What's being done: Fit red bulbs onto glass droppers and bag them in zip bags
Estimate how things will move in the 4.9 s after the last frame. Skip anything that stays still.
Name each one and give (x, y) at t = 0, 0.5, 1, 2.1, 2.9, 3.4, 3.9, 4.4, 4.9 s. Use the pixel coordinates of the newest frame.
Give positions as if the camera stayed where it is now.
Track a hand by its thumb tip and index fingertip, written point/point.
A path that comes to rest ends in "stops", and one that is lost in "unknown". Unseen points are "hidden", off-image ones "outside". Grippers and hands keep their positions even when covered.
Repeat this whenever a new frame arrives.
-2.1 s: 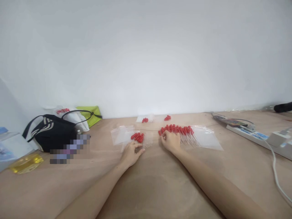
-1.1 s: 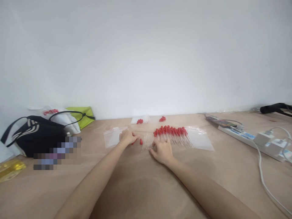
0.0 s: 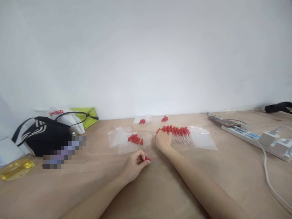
red rubber bulb: (147, 159) (155, 157) (154, 157) (154, 167) (167, 131) (157, 134) hidden hidden hidden
clear glass dropper tube: (156, 136) (167, 152) (162, 158) (162, 166) (167, 137) hidden hidden hidden hidden
left hand: (149, 161)/(144, 161) (156, 158)/(159, 158) (156, 159)/(159, 160) (158, 168)/(160, 168) (149, 162)/(150, 162) (149, 160)/(150, 161) (135, 137)/(137, 135) (134, 138)/(134, 134) (135, 139)/(136, 138)
right hand: (158, 136)/(159, 137) (174, 156)/(169, 157) (170, 160)/(164, 161) (165, 164)/(164, 171) (164, 133)/(165, 133) (156, 139)/(157, 141) (152, 138)/(153, 139) (160, 142)/(158, 139) (178, 150)/(175, 150)

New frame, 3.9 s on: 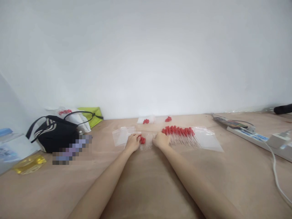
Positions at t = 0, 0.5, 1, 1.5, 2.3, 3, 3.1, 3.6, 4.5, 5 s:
red rubber bulb: hidden (137, 136) (140, 137) (138, 129) (161, 156) (161, 159) (162, 161) (162, 165) (163, 153) (160, 133)
clear glass dropper tube: hidden hidden (179, 146) (175, 148) (171, 153) (167, 159) (168, 160) (169, 163) (170, 157) (161, 140)
left hand: (139, 137)/(141, 135) (138, 137)/(138, 134) (139, 139)/(140, 138) (140, 134)/(141, 131) (159, 157)/(161, 159) (161, 160)/(163, 162) (161, 161)/(163, 163) (163, 165)/(164, 167) (157, 159)/(158, 153) (158, 166)/(158, 168)
right hand: (156, 138)/(157, 139) (164, 142)/(162, 139) (182, 150)/(179, 150) (180, 151)/(177, 152) (176, 156)/(173, 158) (173, 159)/(169, 161) (173, 158)/(168, 160) (174, 162)/(172, 165) (174, 158)/(172, 161) (161, 140)/(161, 137)

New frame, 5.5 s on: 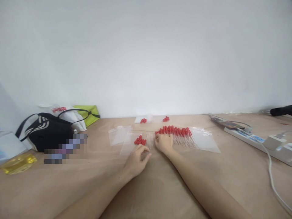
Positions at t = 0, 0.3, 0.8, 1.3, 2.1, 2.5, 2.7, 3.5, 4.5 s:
red rubber bulb: hidden hidden (143, 139) (150, 150) (153, 156) (154, 161) (155, 162) (153, 160) (157, 132)
clear glass dropper tube: hidden hidden hidden (166, 143) (161, 156) (162, 160) (162, 161) (159, 161) (158, 139)
left hand: (148, 153)/(149, 153) (145, 140)/(143, 140) (144, 139)/(144, 141) (151, 151)/(151, 149) (155, 159)/(156, 158) (154, 160)/(157, 164) (156, 163)/(158, 166) (155, 163)/(157, 162) (152, 164)/(153, 164)
right hand: (157, 139)/(157, 139) (155, 138)/(155, 141) (152, 140)/(153, 140) (166, 144)/(165, 144) (169, 159)/(164, 160) (169, 160)/(162, 161) (169, 161)/(163, 161) (164, 163)/(162, 167) (158, 138)/(158, 138)

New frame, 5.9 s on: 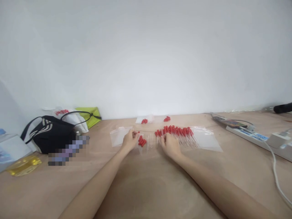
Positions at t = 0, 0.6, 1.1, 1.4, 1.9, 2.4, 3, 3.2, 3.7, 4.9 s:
red rubber bulb: (137, 133) (155, 159) (155, 158) (155, 161) (155, 167) (156, 164) (163, 133) (162, 133) hidden hidden
clear glass dropper tube: (163, 136) (164, 157) (163, 158) (163, 161) (164, 165) (163, 163) (164, 139) (163, 139) hidden hidden
left hand: (138, 136)/(138, 136) (157, 161)/(159, 163) (157, 161)/(159, 161) (157, 162)/(160, 166) (160, 168)/(162, 171) (157, 164)/(164, 161) (147, 158)/(149, 151) (148, 158)/(149, 155) (145, 152)/(145, 149) (141, 132)/(141, 132)
right hand: (163, 138)/(163, 141) (171, 160)/(169, 162) (170, 161)/(168, 163) (170, 161)/(166, 164) (169, 164)/(166, 168) (167, 162)/(165, 167) (166, 137)/(165, 137) (163, 136)/(162, 136) (159, 137)/(159, 138) (150, 142)/(150, 145)

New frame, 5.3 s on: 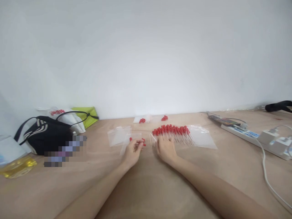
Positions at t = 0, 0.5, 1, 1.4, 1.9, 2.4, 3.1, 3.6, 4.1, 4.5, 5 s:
red rubber bulb: (141, 141) (149, 154) (150, 155) (150, 157) (151, 164) (151, 164) (162, 138) (160, 129) hidden hidden hidden
clear glass dropper tube: (154, 139) (162, 151) (158, 155) (157, 158) (159, 162) (157, 163) (167, 145) (161, 136) hidden hidden hidden
red rubber bulb: (131, 139) (131, 139) (131, 139) (131, 139) (131, 139) (131, 139) (131, 139) (131, 139) (131, 139) (133, 133) (137, 134)
left hand: (142, 143)/(143, 142) (150, 156)/(152, 154) (152, 158)/(154, 157) (152, 158)/(154, 161) (155, 164)/(155, 168) (154, 165)/(156, 167) (148, 160)/(151, 157) (148, 161)/(151, 160) (141, 146)/(141, 147) (135, 137)/(135, 135) (141, 135)/(141, 135)
right hand: (158, 143)/(158, 144) (169, 155)/(164, 156) (165, 159)/(161, 160) (164, 162)/(161, 164) (165, 161)/(163, 165) (161, 161)/(161, 167) (169, 147)/(168, 150) (162, 133)/(161, 133) (157, 135)/(156, 136) (153, 138)/(154, 139) (153, 138)/(153, 140)

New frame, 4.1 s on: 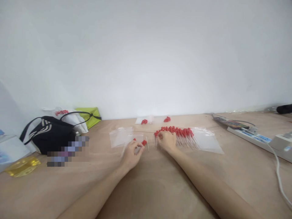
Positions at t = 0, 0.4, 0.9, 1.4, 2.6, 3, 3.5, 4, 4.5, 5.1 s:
red rubber bulb: (135, 140) (134, 134) (139, 135) (153, 154) (154, 161) (154, 164) (153, 163) (160, 130) (151, 136) (152, 136)
clear glass dropper tube: hidden hidden hidden (165, 150) (162, 161) (162, 163) (159, 164) (162, 137) (153, 143) hidden
left hand: (143, 148)/(143, 149) (137, 138)/(136, 136) (143, 137)/(143, 136) (153, 157)/(156, 154) (156, 161)/(157, 165) (158, 165)/(159, 169) (155, 164)/(157, 164) (144, 155)/(144, 147) (145, 142)/(145, 140) (148, 139)/(148, 136)
right hand: (160, 137)/(159, 138) (156, 140)/(156, 141) (155, 140)/(155, 141) (176, 158)/(166, 154) (169, 160)/(165, 164) (169, 163)/(166, 167) (164, 167)/(163, 171) (162, 136)/(163, 132) (154, 139)/(155, 141) (152, 139)/(155, 143)

